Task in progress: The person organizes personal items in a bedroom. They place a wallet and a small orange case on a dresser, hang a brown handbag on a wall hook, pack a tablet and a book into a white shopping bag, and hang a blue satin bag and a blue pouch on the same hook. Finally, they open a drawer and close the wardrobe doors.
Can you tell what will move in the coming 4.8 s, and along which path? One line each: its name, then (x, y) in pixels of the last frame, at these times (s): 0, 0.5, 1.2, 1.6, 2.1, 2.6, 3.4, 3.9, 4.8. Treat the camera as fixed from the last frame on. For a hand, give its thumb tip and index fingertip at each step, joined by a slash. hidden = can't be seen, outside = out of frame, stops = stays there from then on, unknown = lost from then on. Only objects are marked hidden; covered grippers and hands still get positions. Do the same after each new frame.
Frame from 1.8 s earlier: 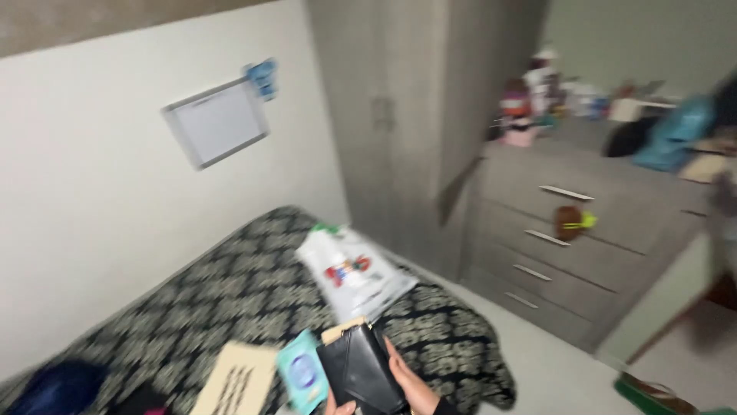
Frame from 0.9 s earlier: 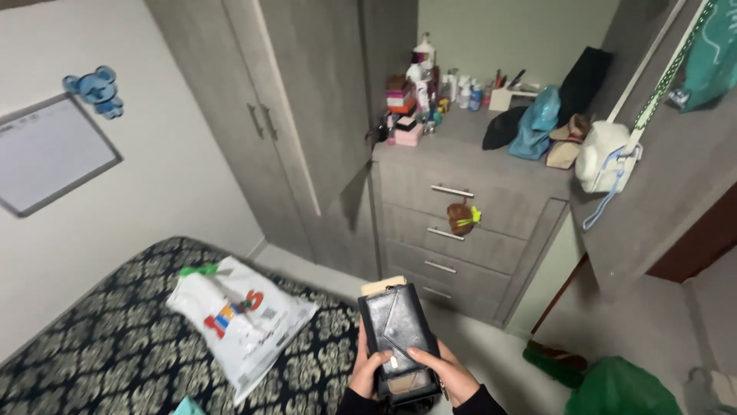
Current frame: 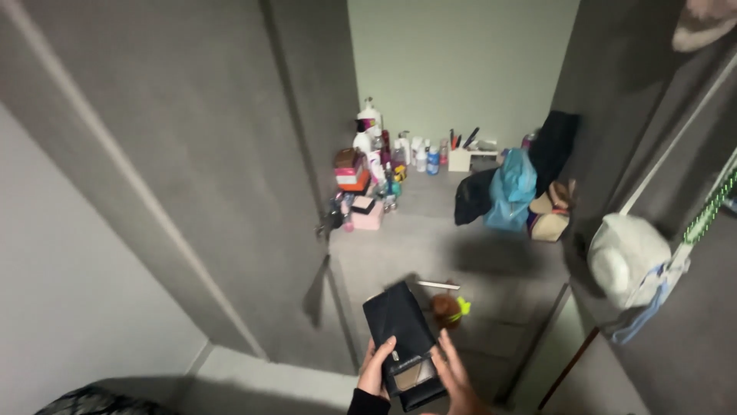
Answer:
stack of black wallets: (405, 342) (436, 257) (436, 194) (446, 191) (444, 193) (441, 180) hidden hidden hidden
left hand: (392, 338)/(390, 326) (429, 255)/(421, 246) (438, 194)/(434, 190) (445, 193)/(438, 194) (431, 205)/(428, 208) (403, 235)/(403, 226) outside outside outside
right hand: outside/(430, 348) (438, 311)/(441, 269) (426, 240)/(437, 199) (438, 225)/(440, 197) (434, 227)/(439, 195) (436, 221)/(443, 202) (324, 341)/(320, 324) outside outside

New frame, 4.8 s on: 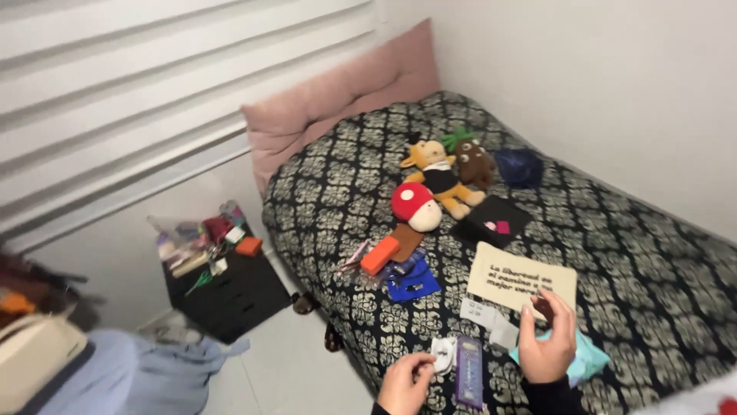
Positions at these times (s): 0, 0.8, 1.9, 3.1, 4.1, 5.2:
long orange case: (380, 255) (380, 255) (378, 258) hidden (519, 335) outside
brown leather wristlet handbag: (404, 242) (404, 242) (413, 261) (447, 271) (618, 328) hidden
left hand: (428, 365)/(434, 361) (363, 270)/(365, 274) (384, 266)/(371, 262) (437, 261)/(432, 257) (525, 333)/(515, 320) outside
right hand: (531, 306)/(542, 292) (436, 247)/(442, 235) (418, 272)/(426, 276) (482, 272)/(474, 267) (678, 377)/(677, 341) unknown

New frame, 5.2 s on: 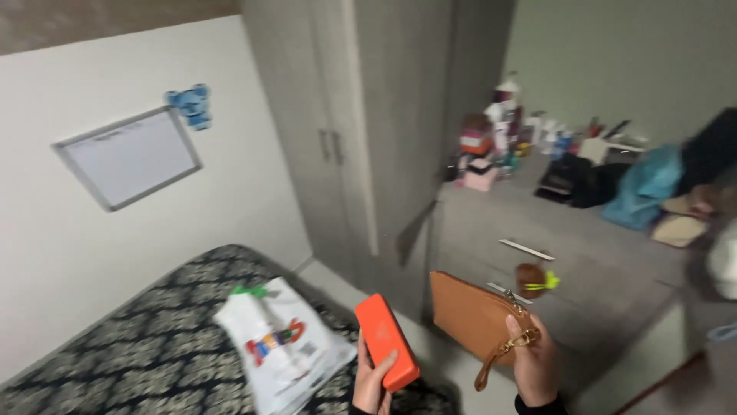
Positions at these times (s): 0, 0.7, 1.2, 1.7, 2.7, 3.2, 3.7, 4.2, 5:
long orange case: (386, 341) (517, 275) (572, 239) (576, 231) (584, 207) stops
brown leather wristlet handbag: (476, 317) (627, 312) (637, 326) (645, 336) (653, 273) (683, 234) (723, 228) outside outside
left hand: (393, 351)/(368, 325) (532, 284)/(506, 259) (572, 234)/(559, 225) (574, 210)/(551, 206) (656, 249)/(683, 221) (678, 201)/(672, 199) (716, 207)/(718, 193) outside outside
right hand: (512, 318)/(507, 323) (669, 321)/(684, 321) unknown

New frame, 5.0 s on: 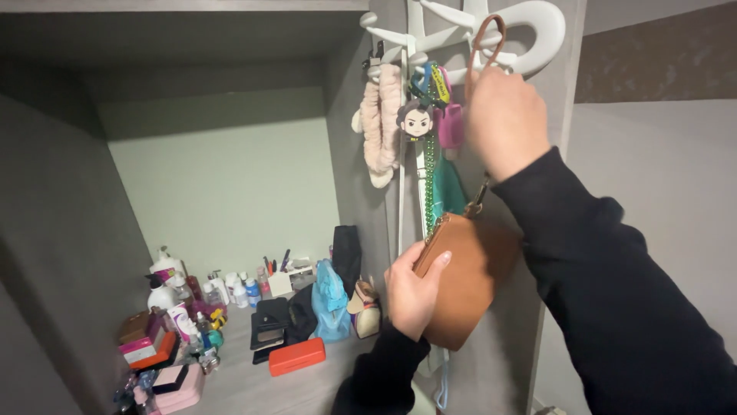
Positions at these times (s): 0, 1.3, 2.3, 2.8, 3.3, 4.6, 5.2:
brown leather wristlet handbag: (465, 278) (456, 275) (498, 309) hidden hidden hidden hidden
left hand: (445, 255)/(440, 247) (439, 247)/(436, 243) (441, 313)/(433, 289) outside outside unknown
right hand: (475, 74)/(485, 98) (486, 87)/(513, 51) (474, 225)/(472, 183) (415, 313)/(416, 317) unknown

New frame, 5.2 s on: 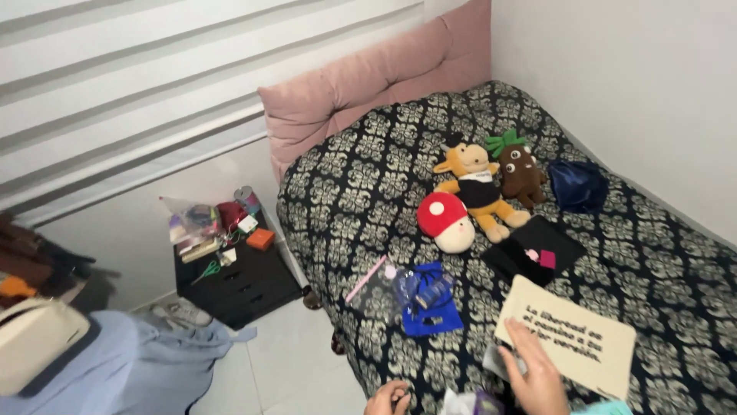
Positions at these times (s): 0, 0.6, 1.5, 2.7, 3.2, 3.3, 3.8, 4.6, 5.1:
clear pouch with pink zipper: (379, 293) (385, 305) (371, 300) (356, 302) (372, 269) stops
small dark blue packet: (433, 292) (437, 298) (480, 296) (486, 302) stops
coiled black cable: (425, 294) (425, 294) (425, 294) (436, 292) (470, 274) (469, 276) (491, 328) (507, 374) (554, 352)
left hand: (410, 389)/(408, 385) (382, 332)/(370, 342) (368, 333)/(357, 332) (353, 335)/(343, 333) (391, 297)/(365, 290) (419, 298)/(409, 288) (479, 335)/(480, 344) (497, 369)/(502, 354) (434, 342)/(434, 326)
right hand: (502, 352)/(506, 324) (439, 309)/(437, 323) (472, 316)/(484, 314) (461, 297)/(467, 292) (506, 292)/(504, 290) (505, 297)/(500, 295) (516, 338)/(508, 335) (497, 376)/(492, 363) (570, 367)/(570, 368)

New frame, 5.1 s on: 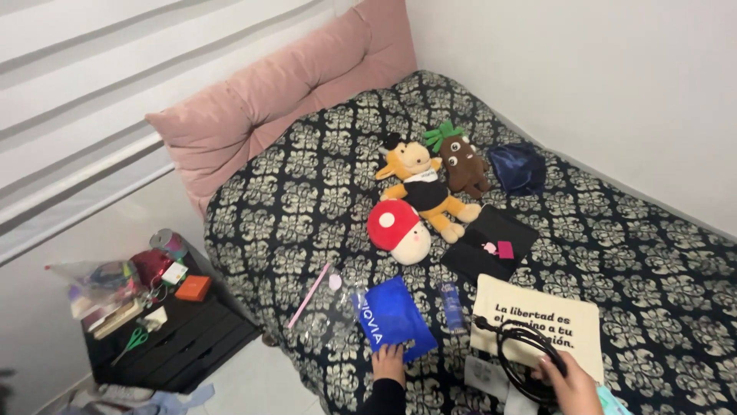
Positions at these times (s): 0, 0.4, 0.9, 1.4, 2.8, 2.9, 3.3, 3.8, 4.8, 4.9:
coiled black cable: (529, 360) (549, 366) (535, 358) (548, 366) (484, 379) (485, 379) (480, 377) (475, 364) (460, 346) (463, 346)
blue pouch with white lettering: (394, 320) (388, 315) (407, 345) (411, 358) (453, 363) (454, 363) (463, 354) (459, 340) stops
left hand: (405, 358)/(402, 339) (392, 340)/(397, 339) (398, 331)/(395, 326) (399, 359)/(407, 336) (444, 366)/(446, 339) (446, 365)/(448, 337) (460, 372)/(466, 336) (456, 372)/(471, 337) (443, 357)/(461, 319) (443, 358)/(461, 321)
right hand: (542, 359)/(542, 359) (563, 363)/(563, 366) (553, 359)/(549, 368) (564, 367)/(558, 375) (490, 358)/(486, 363) (488, 354)/(485, 363) (476, 333)/(484, 353) (490, 325)/(484, 340) (473, 381)/(467, 350) (482, 374)/(470, 352)

